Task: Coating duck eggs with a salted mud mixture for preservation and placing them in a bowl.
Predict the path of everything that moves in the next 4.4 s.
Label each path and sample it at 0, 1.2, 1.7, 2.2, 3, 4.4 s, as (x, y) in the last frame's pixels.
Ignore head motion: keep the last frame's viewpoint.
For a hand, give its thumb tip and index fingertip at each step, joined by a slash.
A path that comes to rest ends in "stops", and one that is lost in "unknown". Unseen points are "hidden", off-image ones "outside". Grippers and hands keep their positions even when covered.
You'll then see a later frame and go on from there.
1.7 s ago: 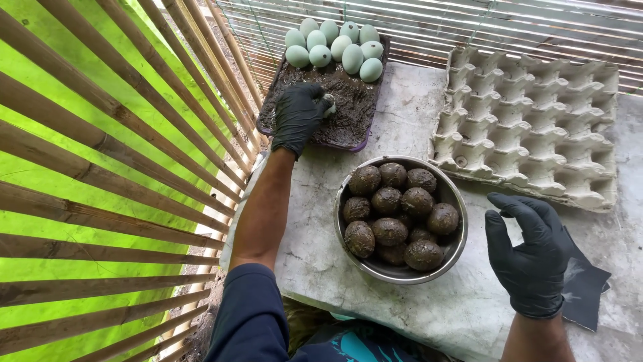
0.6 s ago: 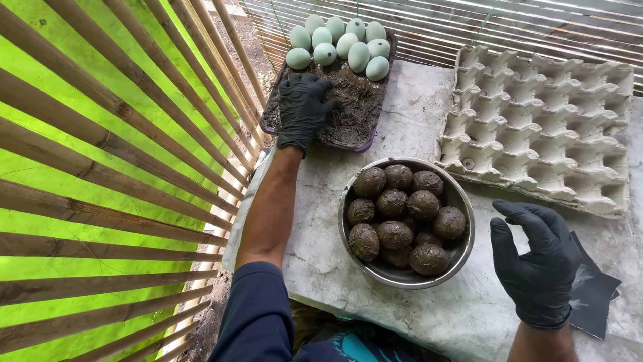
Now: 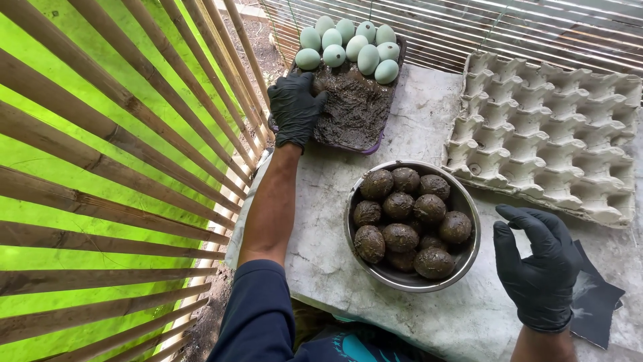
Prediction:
duck egg: (316, 88) (299, 99) (328, 103) (327, 99) (327, 97) (354, 116)
left hand: (323, 88)/(315, 90) (308, 107)/(300, 93) (330, 103)/(330, 91) (330, 92)/(324, 96) (328, 96)/(317, 98) (352, 109)/(360, 108)

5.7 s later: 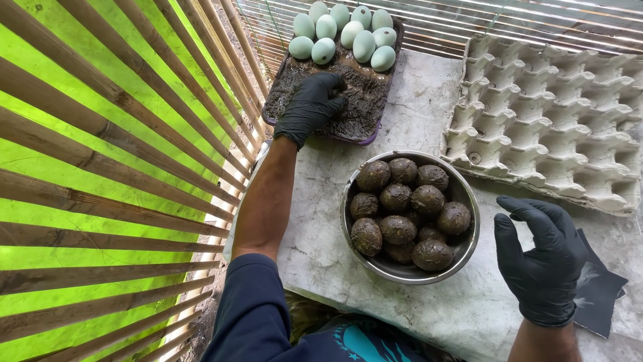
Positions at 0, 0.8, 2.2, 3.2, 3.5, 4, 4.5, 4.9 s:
duck egg: (338, 99) (341, 98) (361, 103) (331, 105) (338, 106) (351, 104) (352, 91) (350, 113)
left hand: (340, 98)/(345, 94) (340, 91)/(347, 105) (359, 119)/(358, 99) (324, 119)/(333, 94) (331, 104)/(341, 94) (353, 119)/(354, 84) (355, 83)/(341, 79) (358, 84)/(349, 98)

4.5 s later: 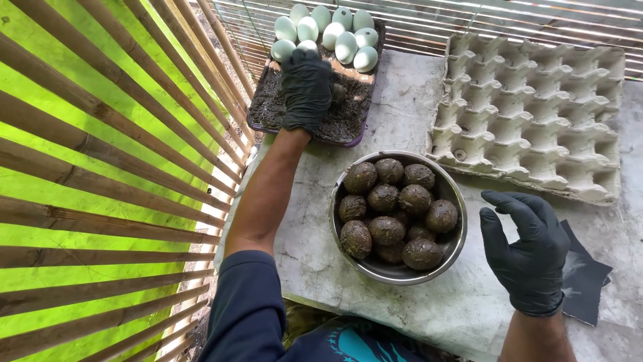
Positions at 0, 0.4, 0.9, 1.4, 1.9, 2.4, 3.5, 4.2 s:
duck egg: (337, 93) (335, 116) (331, 123) (333, 124) (334, 106) (328, 105) (334, 116) (319, 112)
left hand: (339, 84)/(325, 81) (341, 86)/(333, 100) (323, 119)/(330, 112) (338, 130)/(320, 125) (322, 108)/(324, 100) (325, 98)/(320, 104) (331, 118)/(326, 119) (318, 114)/(323, 110)

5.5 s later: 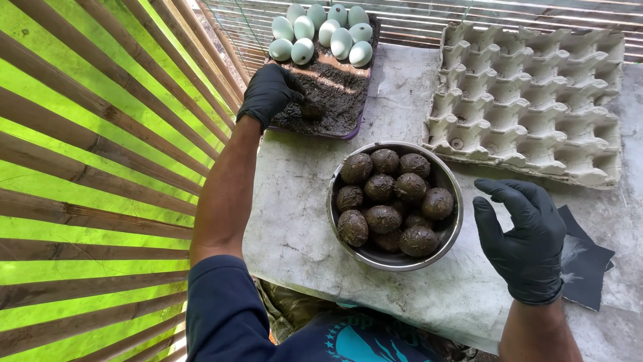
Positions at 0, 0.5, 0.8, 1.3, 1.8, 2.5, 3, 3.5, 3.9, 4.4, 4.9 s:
duck egg: (311, 112) (311, 111) (312, 112) (315, 109) (324, 83) (336, 101) (332, 110) (326, 110) (331, 110) (327, 98) (407, 221)
left hand: (308, 97)/(310, 84) (302, 114)/(307, 103) (309, 112)/(304, 106) (315, 110)/(305, 109) (330, 94)/(316, 76) (336, 82)/(338, 86) (338, 96)/(345, 82) (331, 117)/(320, 119) (329, 115)/(318, 113) (331, 100)/(330, 98) (406, 240)/(422, 206)

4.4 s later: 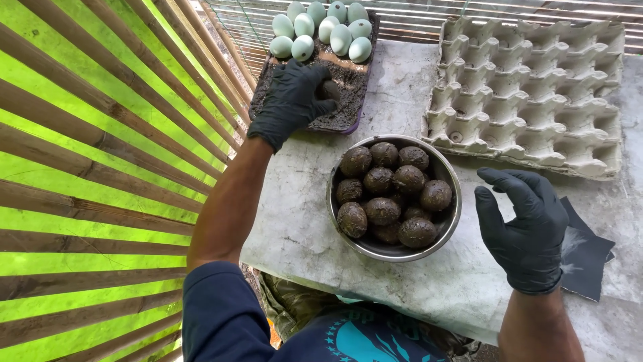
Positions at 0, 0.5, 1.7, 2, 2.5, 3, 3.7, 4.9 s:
duck egg: (328, 93) (406, 212) (412, 204) stops
duck egg: (302, 48) (302, 48) (302, 48) (302, 48) (311, 55) (316, 69) (314, 90) (317, 71)
left hand: (332, 95)/(331, 93) (405, 231)/(421, 198) (364, 115)/(362, 81) (283, 53)/(288, 30) (292, 62)/(310, 51) (314, 76)/(323, 70) (299, 85)/(312, 63) (307, 59)/(312, 63)

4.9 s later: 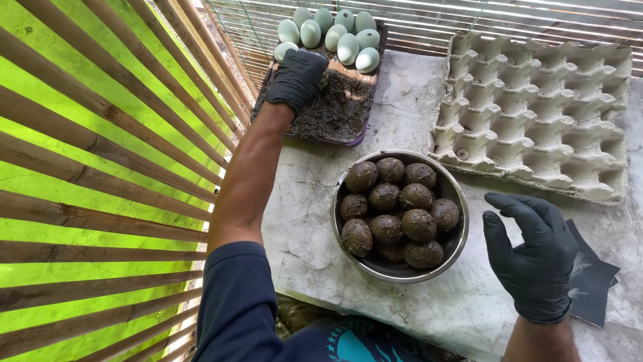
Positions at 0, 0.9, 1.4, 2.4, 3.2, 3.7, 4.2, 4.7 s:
duck egg: (321, 80) (321, 92) (325, 91) (328, 94) (329, 96) (320, 96) (327, 85) (327, 90)
left hand: (310, 67)/(315, 71) (319, 80)/(326, 76) (321, 92)/(320, 93) (330, 98)/(328, 94) (332, 101)/(334, 96) (314, 72)/(313, 84) (336, 74)/(328, 80) (318, 88)/(335, 85)

